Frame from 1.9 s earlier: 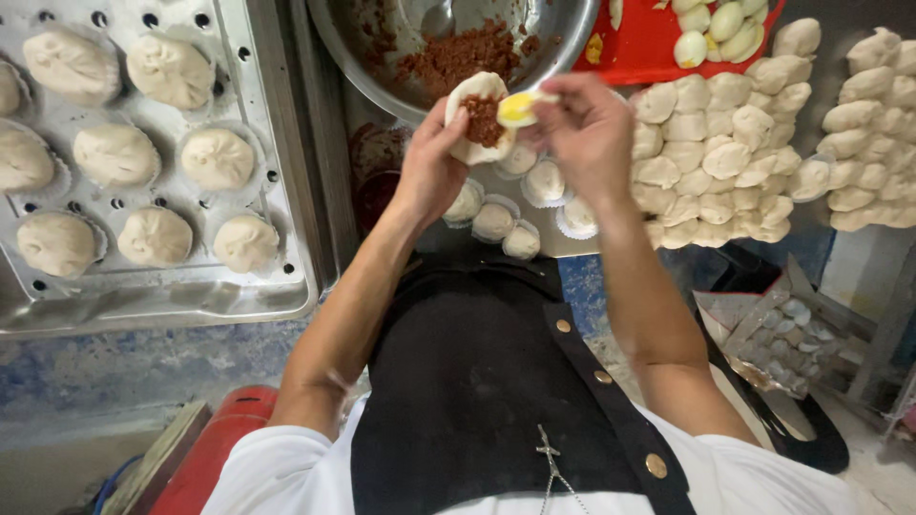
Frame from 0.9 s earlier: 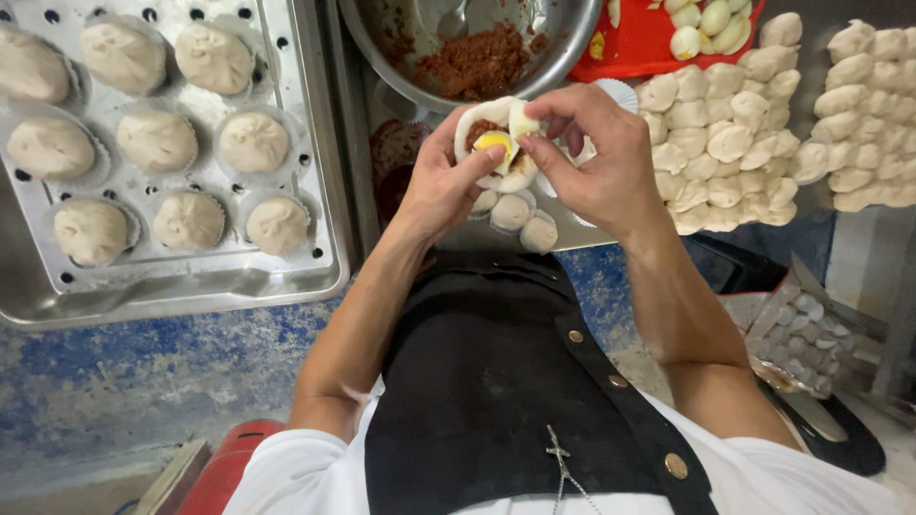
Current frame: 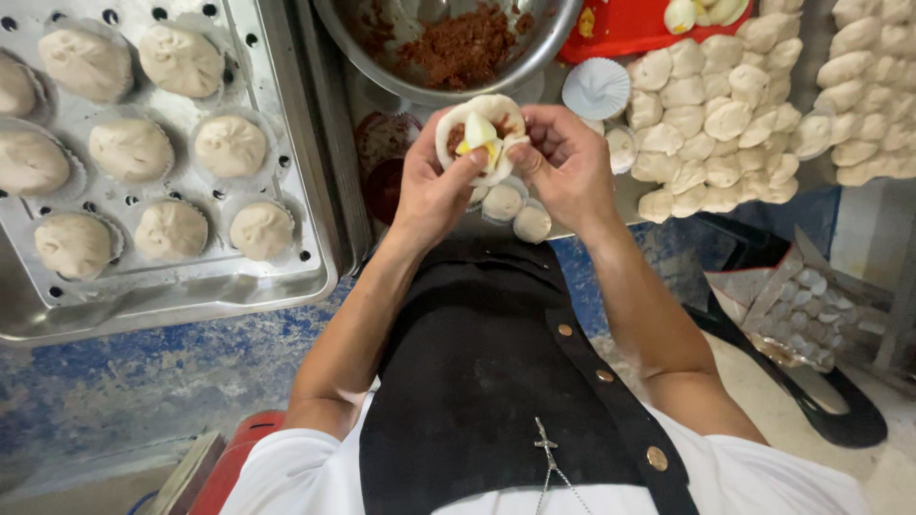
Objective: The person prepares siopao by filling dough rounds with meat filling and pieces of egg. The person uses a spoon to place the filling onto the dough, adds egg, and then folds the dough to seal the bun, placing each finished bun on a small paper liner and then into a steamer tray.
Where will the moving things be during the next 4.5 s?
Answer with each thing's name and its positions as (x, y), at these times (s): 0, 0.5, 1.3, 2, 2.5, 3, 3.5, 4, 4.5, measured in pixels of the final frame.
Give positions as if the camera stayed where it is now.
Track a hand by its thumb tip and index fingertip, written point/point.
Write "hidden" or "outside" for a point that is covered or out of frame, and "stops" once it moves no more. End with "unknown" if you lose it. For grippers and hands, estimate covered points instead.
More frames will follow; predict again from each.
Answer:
filled dough bun: (479, 139) (484, 150) (494, 157) (465, 138) (461, 129) (469, 143) (494, 136) (500, 160) (525, 182)
left hand: (482, 151)/(478, 109) (485, 155)/(495, 117) (494, 170)/(506, 131) (437, 126)/(465, 104) (459, 136)/(451, 84) (454, 149)/(460, 100) (473, 130)/(486, 103) (511, 193)/(489, 109) (533, 196)/(533, 134)
right hand: (510, 148)/(519, 114) (510, 151)/(513, 135) (504, 172)/(498, 153) (474, 152)/(476, 126) (474, 150)/(491, 96) (474, 163)/(484, 136) (489, 149)/(501, 122) (533, 173)/(533, 141) (549, 173)/(548, 157)

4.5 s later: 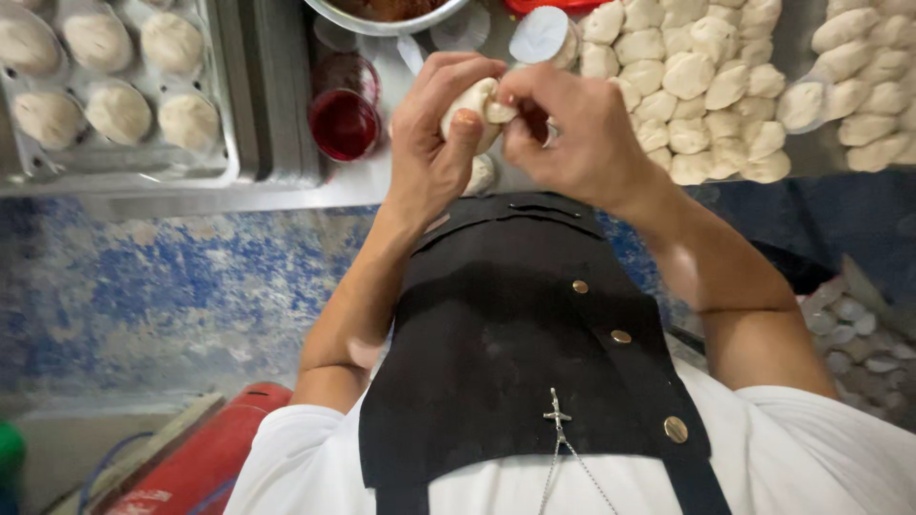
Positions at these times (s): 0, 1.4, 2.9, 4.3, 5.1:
filled dough bun: (477, 113) (457, 127) (561, 117) (459, 176) hidden
white paper liner: (411, 54) (411, 54) (411, 54) (424, 176) hidden
left hand: (471, 115)/(491, 64) (440, 105)/(454, 82) (491, 99)/(513, 99) (391, 198)/(415, 195) (398, 223)/(417, 215)
right hand: (508, 111)/(503, 89) (475, 129)/(478, 114) (549, 131)/(567, 90) (463, 184)/(454, 146) (535, 59)/(569, 25)

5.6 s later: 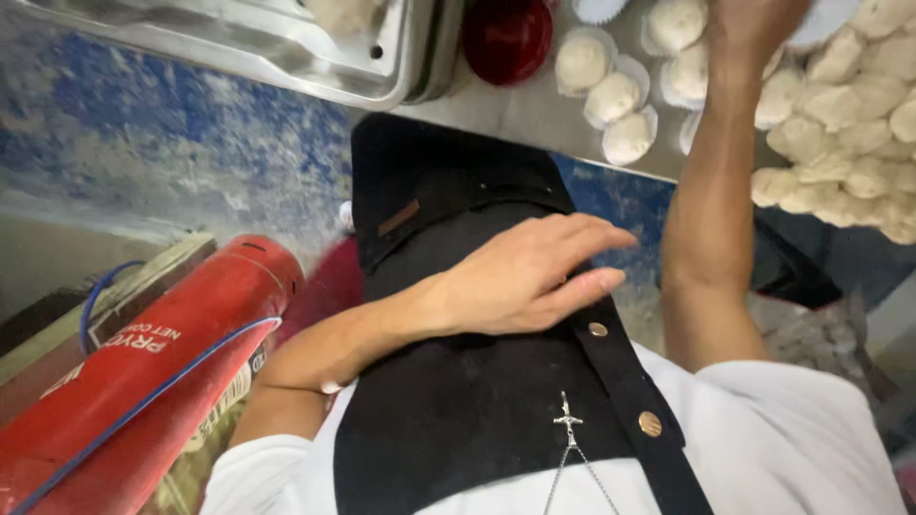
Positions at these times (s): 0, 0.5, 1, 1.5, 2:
left hand: (614, 285)/(633, 242) (539, 259)/(558, 230) (339, 94)/(366, 60) (302, 196)/(330, 170) (154, 381)/(202, 362)
right hand: outside (471, 116)/(466, 90) (480, 142)/(488, 130) (490, 96)/(503, 82) (493, 85)/(501, 81)

